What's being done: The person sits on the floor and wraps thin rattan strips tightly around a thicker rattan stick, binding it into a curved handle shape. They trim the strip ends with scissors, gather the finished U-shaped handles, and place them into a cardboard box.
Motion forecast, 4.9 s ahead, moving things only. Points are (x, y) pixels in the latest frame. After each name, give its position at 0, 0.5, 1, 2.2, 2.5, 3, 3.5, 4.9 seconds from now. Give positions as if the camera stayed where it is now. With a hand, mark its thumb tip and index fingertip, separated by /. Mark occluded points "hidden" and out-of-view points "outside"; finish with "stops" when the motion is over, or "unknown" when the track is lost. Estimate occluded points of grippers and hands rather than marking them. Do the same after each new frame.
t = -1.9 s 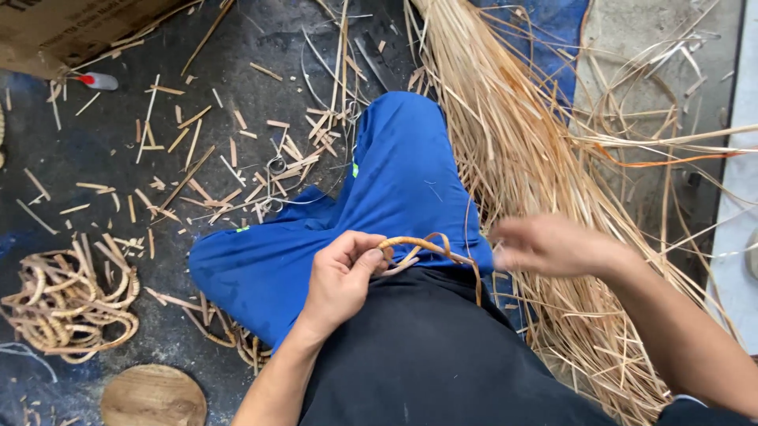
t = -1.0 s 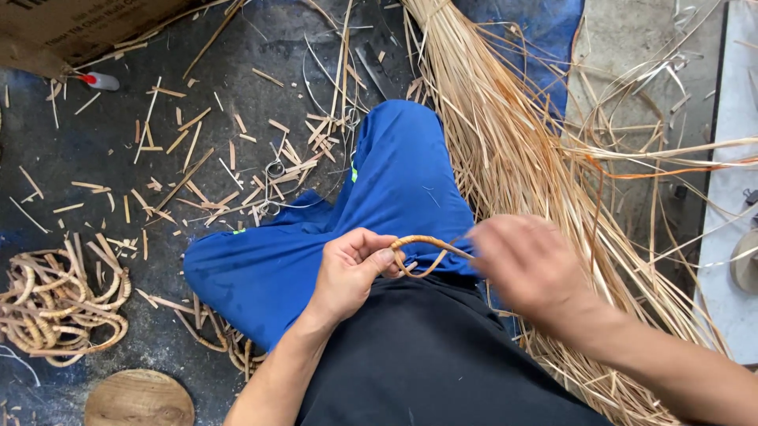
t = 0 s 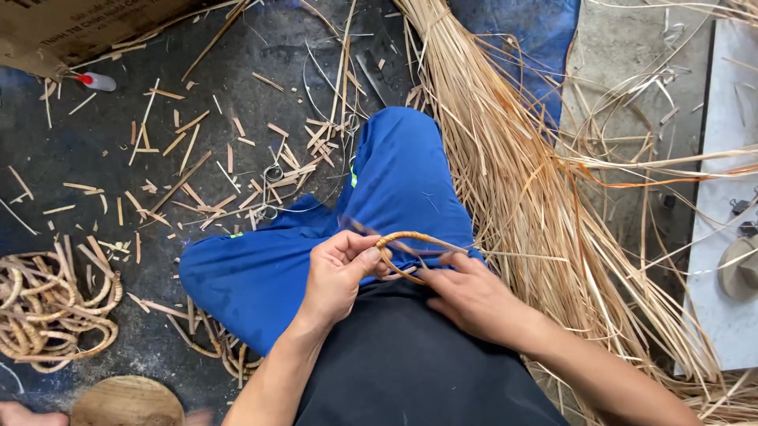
U-shaped rattan stick: (393, 237) (401, 242) (394, 256) (402, 245) (426, 251) (392, 258) (353, 271) (305, 260)
thin orange rattan strip: (409, 275) (440, 299) (448, 281) (411, 271) (477, 239) (406, 192) (388, 249) (355, 276)
left hand: (374, 250)/(378, 243) (389, 254)/(393, 247) (404, 272)/(402, 272) (391, 259)/(391, 256) (406, 281)/(412, 269) (384, 335)/(401, 308) (366, 331)/(361, 313) (286, 267)/(281, 258)
right hand: (431, 306)/(421, 273) (469, 290)/(457, 264) (402, 265)/(401, 252) (420, 285)/(419, 257) (416, 269)/(420, 276) (391, 327)/(397, 318) (380, 330)/(383, 309) (368, 208)/(344, 170)

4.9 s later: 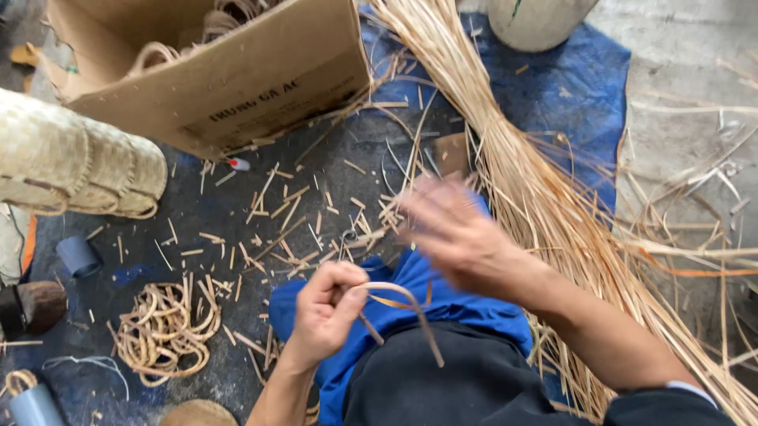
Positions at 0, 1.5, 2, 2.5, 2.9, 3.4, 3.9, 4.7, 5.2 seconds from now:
U-shaped rattan stick: (373, 286) (377, 287) (363, 263) (388, 272) (370, 260) (365, 239) (376, 249) (374, 251) (387, 260)
thin orange rattan strip: (409, 305) (373, 288) (387, 296) (415, 222) (481, 246) (389, 275) (408, 200) (428, 186) (401, 271)
left hand: (359, 290)/(357, 282) (374, 299)/(377, 290) (353, 278)/(354, 266) (375, 283)/(378, 272) (366, 268)/(368, 259) (348, 253)/(349, 243) (367, 258)/(369, 252) (355, 259)/(362, 251) (376, 267)/(382, 260)
right hand: (424, 252)/(409, 222) (394, 306)/(392, 297) (395, 310)/(392, 320) (401, 253)/(401, 259) (400, 296)/(395, 285) (404, 288)/(399, 280) (399, 241)/(397, 238) (393, 263)/(392, 262) (419, 294)/(430, 285)

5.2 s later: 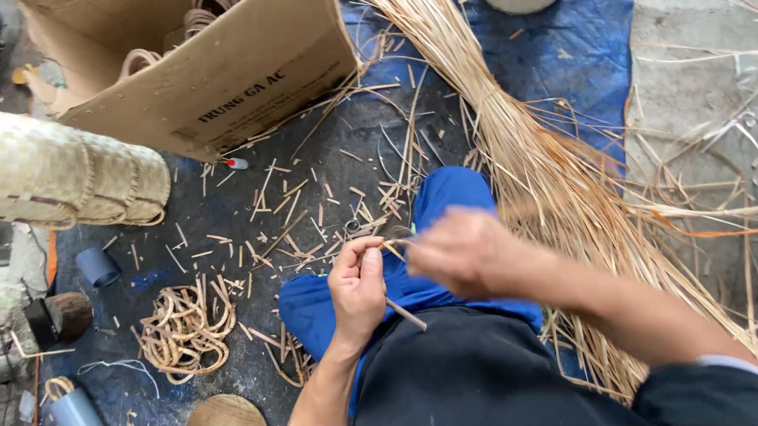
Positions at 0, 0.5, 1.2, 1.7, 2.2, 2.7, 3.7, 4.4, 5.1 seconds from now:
U-shaped rattan stick: (386, 243) (386, 255) (383, 259) (380, 231) (376, 232) (382, 236) (394, 243) (393, 246) (405, 264)
thin orange rattan strip: (397, 252) (395, 263) (441, 169) (413, 207) (385, 268) (411, 291) (404, 249) (464, 321) (464, 298)
left hand: (375, 251)/(381, 243) (366, 260)/(379, 250) (385, 266)/(392, 263) (372, 252)/(371, 233) (367, 250)/(365, 232) (374, 251)/(375, 235) (387, 245)/(393, 239) (381, 253)/(390, 243) (396, 265)/(403, 262)
right hand: (416, 274)/(427, 265) (407, 273)/(391, 256) (414, 259)/(402, 234) (405, 279)/(400, 260) (397, 284)/(390, 280) (415, 307)/(397, 309) (438, 258)/(413, 236) (409, 265)/(392, 253) (410, 251)/(410, 244)

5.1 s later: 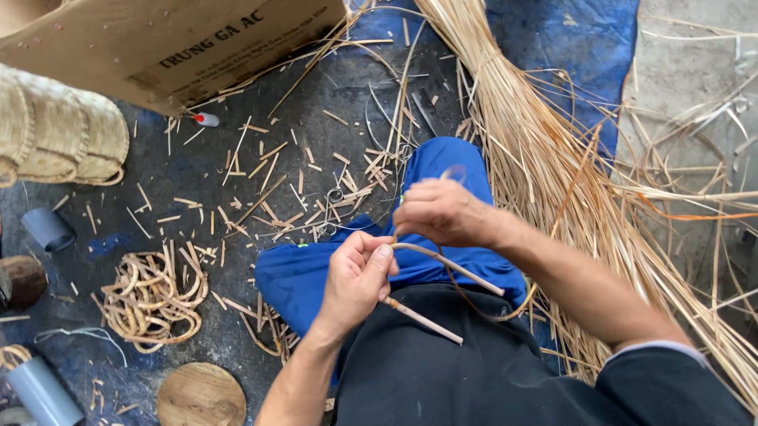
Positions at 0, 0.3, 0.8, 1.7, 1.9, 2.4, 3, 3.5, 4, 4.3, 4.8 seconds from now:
U-shaped rattan stick: (394, 246) (394, 246) (377, 217) (322, 214) (334, 214) (366, 223) (370, 236) (392, 241) (395, 249) (388, 247) (397, 256)
thin orange rattan strip: (456, 284) (495, 306) (443, 311) (430, 243) (443, 236) (439, 250) (420, 282) (429, 252) (407, 281) (412, 273) (449, 205)
left hand: (386, 247)/(393, 244) (394, 242)/(396, 236) (372, 233)/(371, 220) (314, 229)/(313, 215) (324, 227)/(323, 214) (354, 231)/(358, 221) (360, 241)/(364, 233) (378, 242)/(386, 237) (386, 250)/(394, 246) (379, 249)/(388, 241) (390, 255)/(392, 250)
right hand: (401, 233)/(401, 225) (425, 248)/(425, 238) (399, 268)/(385, 274) (446, 250)/(447, 268) (469, 259)/(469, 228) (506, 293)/(477, 301) (424, 274)/(399, 274) (429, 256)/(427, 264) (423, 313)/(427, 307) (424, 286)/(411, 276) (431, 283)/(407, 266)

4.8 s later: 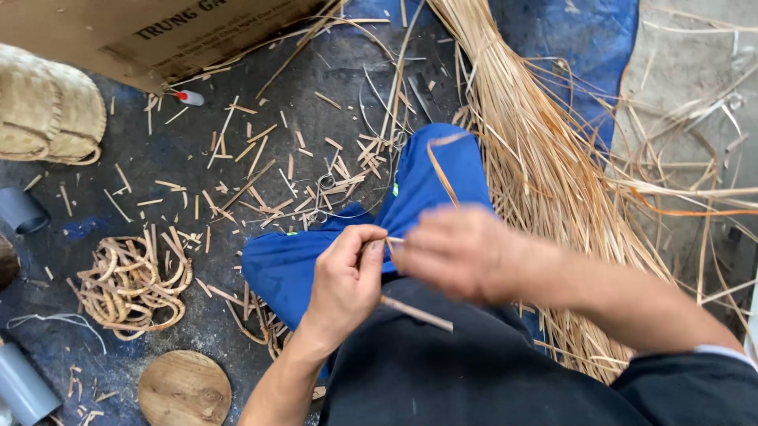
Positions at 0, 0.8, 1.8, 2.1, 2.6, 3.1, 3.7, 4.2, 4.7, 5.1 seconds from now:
U-shaped rattan stick: (388, 240) (370, 221) (368, 230) (369, 231) (382, 246) (357, 224) (358, 244) (355, 233) (377, 250) (370, 235)
thin orange rattan strip: (448, 189) (410, 241) (404, 260) (392, 254) (387, 203) (394, 282) (419, 256) (378, 261) (378, 231) (446, 196)
left hand: (381, 240)/(383, 234) (358, 224)/(359, 216) (358, 237)/(362, 226) (356, 235)/(362, 227) (377, 248)/(383, 244) (343, 231)/(349, 224) (350, 246)/(356, 240) (345, 238)/(351, 230) (368, 250)/(375, 246) (363, 236)/(365, 225)
right hand: (424, 271)/(400, 253) (422, 255)/(407, 245) (421, 273)/(411, 280) (401, 264)/(395, 273) (395, 187)/(387, 183) (412, 316)/(415, 309) (465, 211)/(464, 200) (392, 268)/(383, 267) (383, 223)/(378, 218) (403, 264)/(392, 246)

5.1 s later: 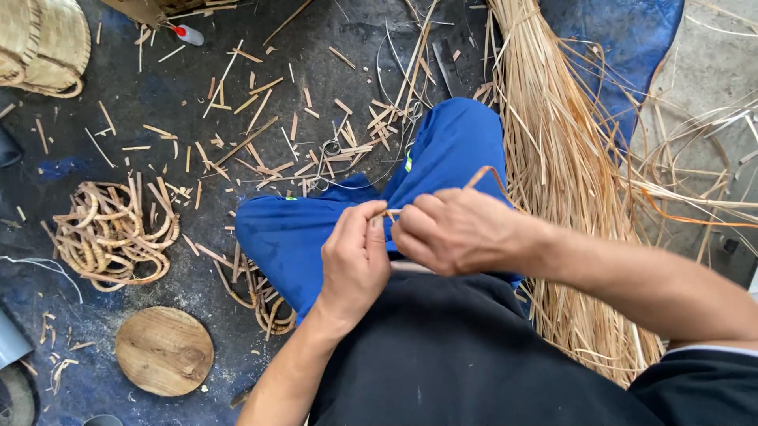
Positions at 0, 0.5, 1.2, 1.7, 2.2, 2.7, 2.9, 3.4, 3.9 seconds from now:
U-shaped rattan stick: (386, 214) (382, 206) (378, 224) (389, 243) (389, 238) (389, 236) (379, 238) (381, 219) (393, 235)
thin orange rattan strip: (474, 180) (494, 239) (396, 253) (390, 215) (403, 259) (466, 169) (499, 161) (393, 252) (459, 277)
left hand: (379, 215)/(381, 203) (367, 215)/(370, 200) (367, 225)/(380, 217) (382, 243)/(385, 237) (379, 240)/(386, 232) (383, 240)/(388, 232) (377, 234)/(379, 229) (371, 223)/(373, 213) (382, 237)/(390, 231)
right hand: (419, 247)/(409, 228) (402, 230)/(395, 233) (416, 280)/(411, 276) (409, 194)/(396, 192) (427, 285)/(408, 261) (399, 208)/(391, 195) (401, 207)/(379, 191) (403, 263)/(383, 262) (410, 220)/(419, 210)

